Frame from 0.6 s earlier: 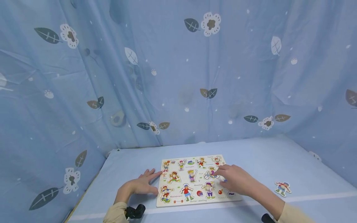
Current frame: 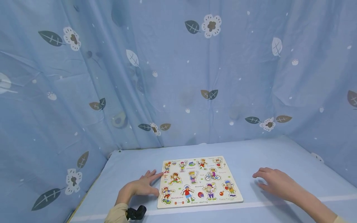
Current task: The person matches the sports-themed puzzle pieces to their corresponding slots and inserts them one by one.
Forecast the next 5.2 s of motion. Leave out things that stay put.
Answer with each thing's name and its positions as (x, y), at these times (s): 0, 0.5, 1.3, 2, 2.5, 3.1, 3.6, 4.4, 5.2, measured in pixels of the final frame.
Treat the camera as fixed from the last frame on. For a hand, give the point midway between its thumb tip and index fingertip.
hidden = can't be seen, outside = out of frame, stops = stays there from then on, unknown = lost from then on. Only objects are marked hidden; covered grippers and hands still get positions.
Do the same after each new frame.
roller-skating child puzzle piece: (284, 190) (284, 190) (283, 190) (283, 189) (274, 183) (258, 179) (243, 177) (204, 181) (189, 191)
right hand: (255, 185) (275, 185) (282, 192) (281, 190) (272, 185) (256, 180) (241, 179) (201, 182) (187, 189)

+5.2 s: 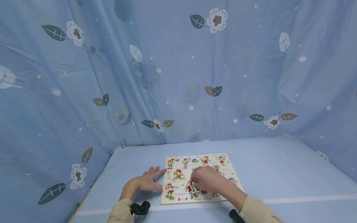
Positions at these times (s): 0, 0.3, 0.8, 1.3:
right hand: (190, 185) (188, 189) (189, 192) (191, 194)

